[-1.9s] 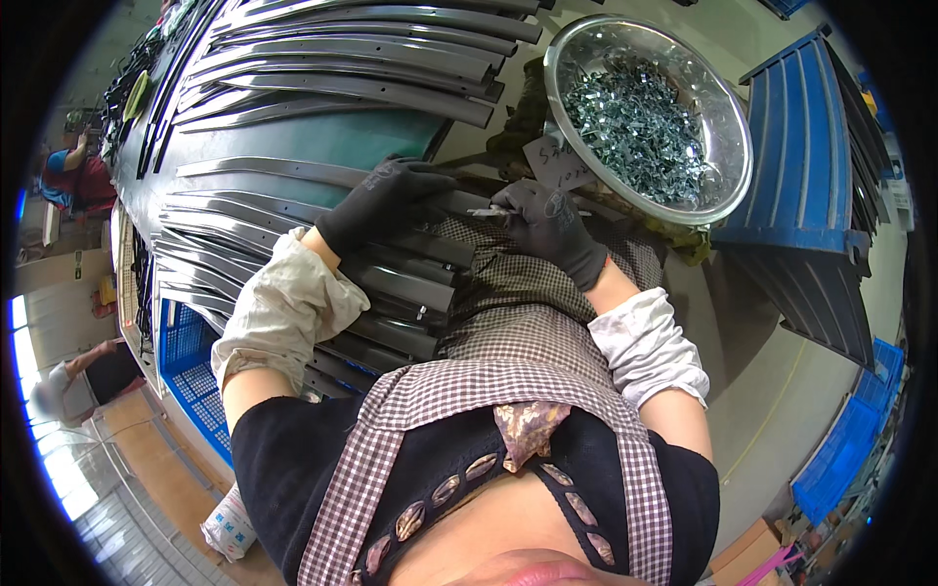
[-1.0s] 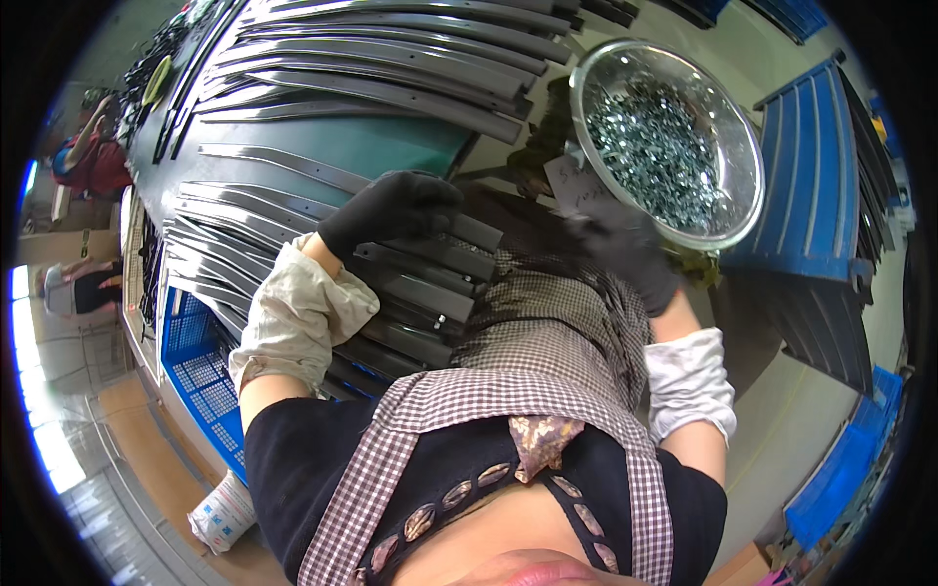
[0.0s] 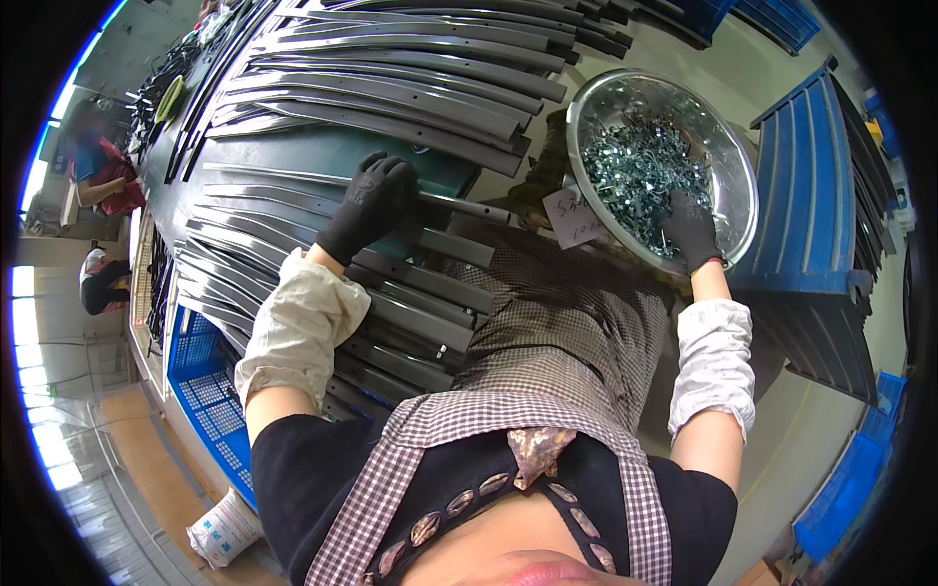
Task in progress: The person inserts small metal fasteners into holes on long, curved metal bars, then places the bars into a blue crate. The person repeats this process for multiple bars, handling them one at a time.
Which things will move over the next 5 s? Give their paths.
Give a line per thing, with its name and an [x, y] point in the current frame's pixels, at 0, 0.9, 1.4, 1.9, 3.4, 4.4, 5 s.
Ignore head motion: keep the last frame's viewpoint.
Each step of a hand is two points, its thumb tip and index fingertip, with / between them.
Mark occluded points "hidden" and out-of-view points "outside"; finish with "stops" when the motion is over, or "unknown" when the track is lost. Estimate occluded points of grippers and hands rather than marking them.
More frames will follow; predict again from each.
long curved dark metal bar: [349, 182] [371, 193] [366, 196] [366, 196] [358, 195] [327, 226] [339, 219]
long curved dark metal bar: hidden hidden hidden hidden hidden [338, 119] [367, 123]
thin flat metal hand tool: hidden [693, 261] [539, 288] [544, 309] [549, 245] hidden [716, 270]
small metal fastener: hidden [692, 196] [512, 278] [488, 319] hidden hidden hidden
left hand: [407, 201]/[414, 180] [466, 231]/[470, 212] [506, 303]/[492, 293] [499, 295]/[488, 294] [462, 237]/[477, 212] [448, 269]/[446, 256] [439, 166]/[449, 136]
right hand: [666, 215]/[669, 202] [696, 194]/[687, 194] [514, 303]/[514, 277] [520, 317]/[524, 268] [557, 258]/[568, 252] [686, 211]/[686, 205] [711, 207]/[713, 201]

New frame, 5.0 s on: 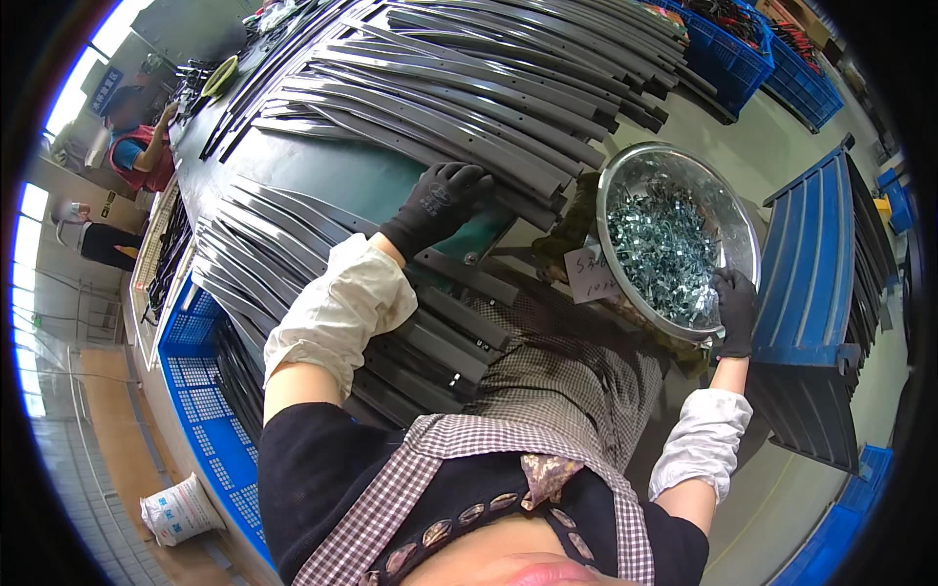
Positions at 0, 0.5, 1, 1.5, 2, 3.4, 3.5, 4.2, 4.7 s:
long curved dark metal bar: [418, 154] [406, 187] [400, 213] [400, 217] [423, 225] [429, 233] [430, 234] [413, 238] [364, 240]
thin flat metal hand tool: [712, 337] [716, 333] [714, 333] [635, 307] [563, 325] [585, 313] [581, 322] [659, 312] hidden
small metal fastener: hidden hidden [707, 275] [619, 313] [542, 339] hidden hidden hidden hidden
left hand: [475, 208]/[490, 181] [487, 249]/[498, 235] [514, 263]/[531, 248] [499, 278]/[526, 248] [508, 336]/[544, 317] [508, 290]/[525, 266] [508, 290]/[525, 267] [500, 309]/[541, 286] [445, 331]/[465, 313]
right hand: [715, 278]/[717, 272] [716, 271]/[717, 264] [717, 276]/[717, 269] [640, 297]/[635, 290] [549, 343]/[542, 323] [586, 323]/[591, 320] [583, 331]/[591, 331] [651, 298]/[661, 297] [673, 289]/[676, 277]

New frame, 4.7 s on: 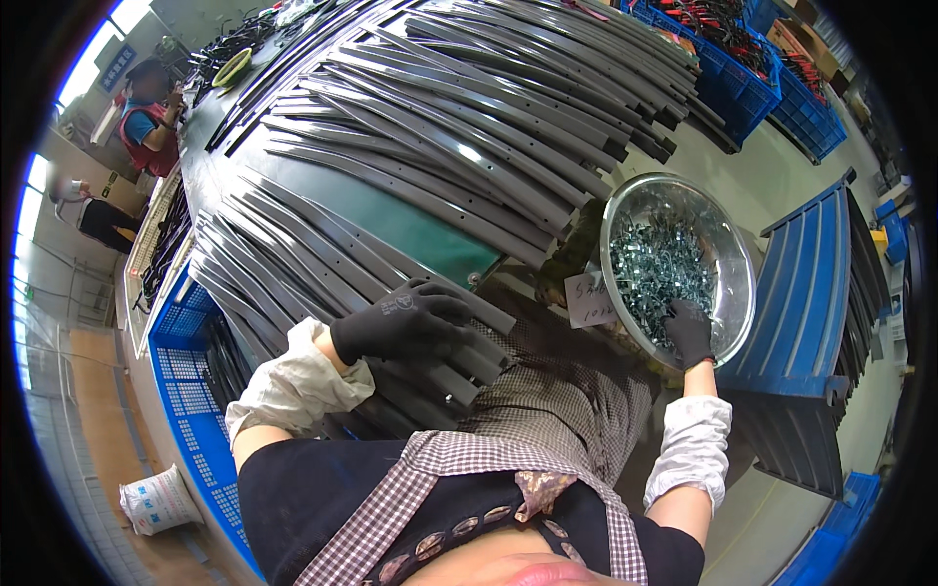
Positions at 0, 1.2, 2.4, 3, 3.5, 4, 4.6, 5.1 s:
long curved dark metal bar: [403, 190] [414, 220] [420, 221] [425, 228] [425, 230] [426, 232] [373, 273] hidden
thin flat metal hand tool: hidden [622, 344] [578, 334] [562, 305] [564, 323] [576, 319] hidden hidden
small metal fastener: hidden [602, 333] [555, 345] [548, 297] [540, 304] [533, 311] hidden hidden
left hand: [445, 347]/[466, 331] [484, 276]/[499, 260] [509, 341]/[543, 312] [497, 290]/[519, 272] [495, 290]/[514, 271] [501, 287]/[519, 270] [452, 350]/[480, 330] [496, 208]/[516, 179]
right hand: [669, 317]/[673, 305] [620, 346]/[616, 344] [552, 363]/[556, 333] [549, 313]/[553, 301] [565, 332]/[573, 334] [578, 328]/[586, 324] [662, 315]/[669, 303] [683, 297]/[684, 295]

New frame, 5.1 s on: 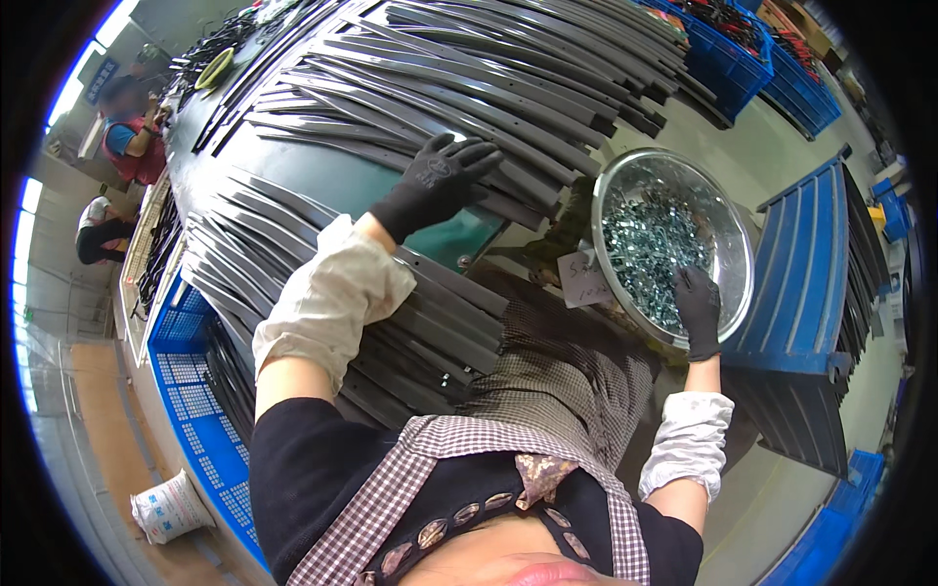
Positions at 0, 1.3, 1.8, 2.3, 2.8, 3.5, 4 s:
long curved dark metal bar: [403, 161] [395, 218] [399, 219] [407, 222] [413, 225] [400, 218] [359, 300]
thin flat metal hand tool: hidden [549, 329] [563, 301] [556, 304] [557, 289] [561, 309] hidden
small metal fastener: hidden [529, 324] [557, 311] [546, 303] [536, 301] [522, 298] hidden
left hand: [481, 191]/[499, 160] [523, 325]/[515, 317] [488, 266]/[503, 237] [486, 273]/[502, 256] [489, 277]/[502, 260] [489, 277]/[511, 259] [473, 379]/[517, 343]
right hand: [678, 274]/[679, 272] [526, 354]/[550, 302] [564, 313]/[574, 289] [564, 310]/[560, 284] [557, 302]/[566, 298] [566, 315]/[578, 317] [651, 299]/[663, 280]

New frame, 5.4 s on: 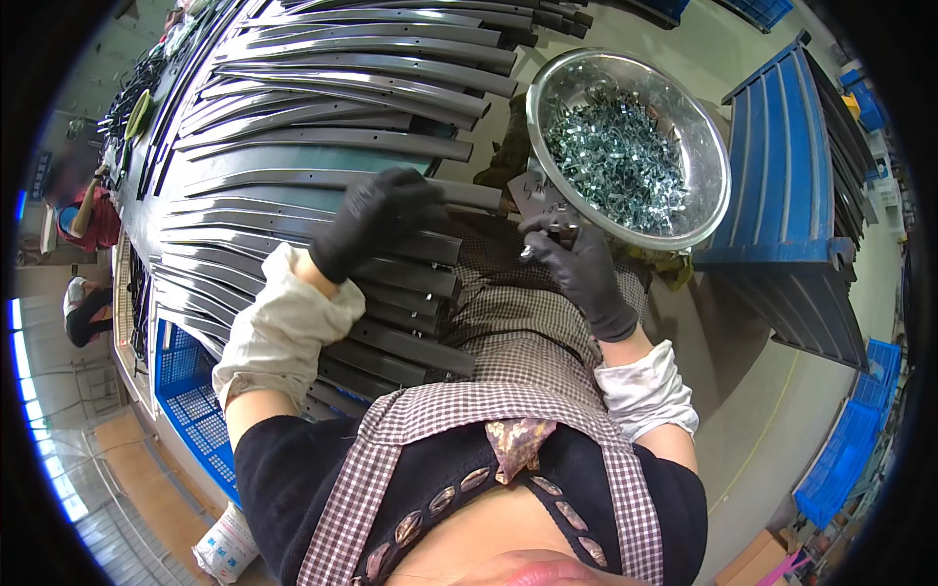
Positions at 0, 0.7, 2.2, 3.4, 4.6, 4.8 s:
long curved dark metal bar: [334, 179] [340, 179] [331, 194] [318, 212] stops
long curved dark metal bar: [322, 136] [322, 136] [322, 136] [347, 177] [363, 183] [363, 183]
thin flat metal hand tool: [557, 230] [526, 232] [595, 220] [658, 186] [539, 246] [531, 249]
small metal fastener: [526, 253] [503, 244] hidden hidden hidden hidden
small metal fastener: hidden hidden hidden [646, 183] [499, 279] [509, 245]
left hand: [435, 230]/[446, 193] [459, 228]/[474, 195] [450, 231]/[483, 199] [439, 194]/[444, 177] [486, 279]/[505, 254] [478, 271]/[499, 253]
right hand: [531, 237]/[520, 230] [509, 249]/[512, 222] [592, 202]/[607, 201] [647, 176]/[653, 177] [517, 266]/[503, 239] [501, 287]/[500, 260]

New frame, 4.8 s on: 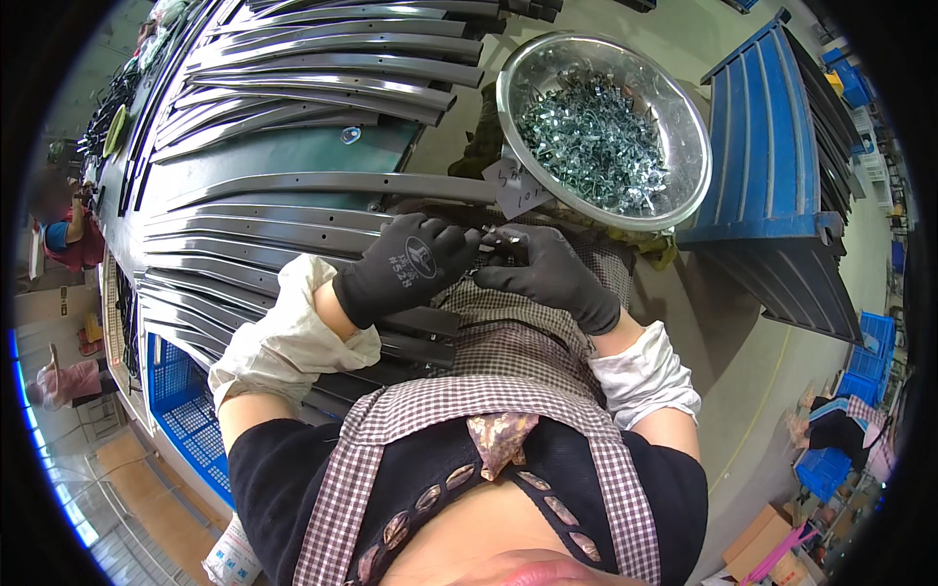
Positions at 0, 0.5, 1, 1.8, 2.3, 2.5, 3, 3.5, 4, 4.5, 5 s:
long curved dark metal bar: [331, 183] [325, 185] [328, 187] [322, 194] [276, 212] [267, 210] [267, 196] [305, 184] stops
long curved dark metal bar: hidden hidden hidden hidden hidden hidden [270, 119] [276, 116] [279, 119] [275, 100] [264, 91]
thin flat metal hand tool: [506, 237] [504, 211] [494, 208] [533, 214] [557, 218] [606, 179] [613, 162] [619, 147] [542, 155] [405, 109] [423, 67]
small metal fastener: [484, 234] [501, 217] hidden hidden hidden hidden hidden hidden hidden hidden hidden
left hand: [453, 263]/[474, 244] [436, 212]/[451, 180] [438, 219]/[449, 193] [436, 216]/[450, 190] [455, 217]/[479, 189] [448, 226]/[477, 189] [409, 223]/[423, 198] [347, 117]/[337, 90] [296, 85]/[257, 90] [312, 53]/[274, 64] [315, 43]/[277, 48]
right hand: [478, 278]/[475, 250] [513, 216]/[509, 181] [495, 222]/[494, 199] [506, 223]/[506, 212] [564, 218]/[565, 213] [598, 181]/[604, 180] [607, 177]/[612, 164] [613, 153]/[616, 151] [543, 150]/[545, 141] [416, 110]/[414, 101] [438, 77]/[436, 70]

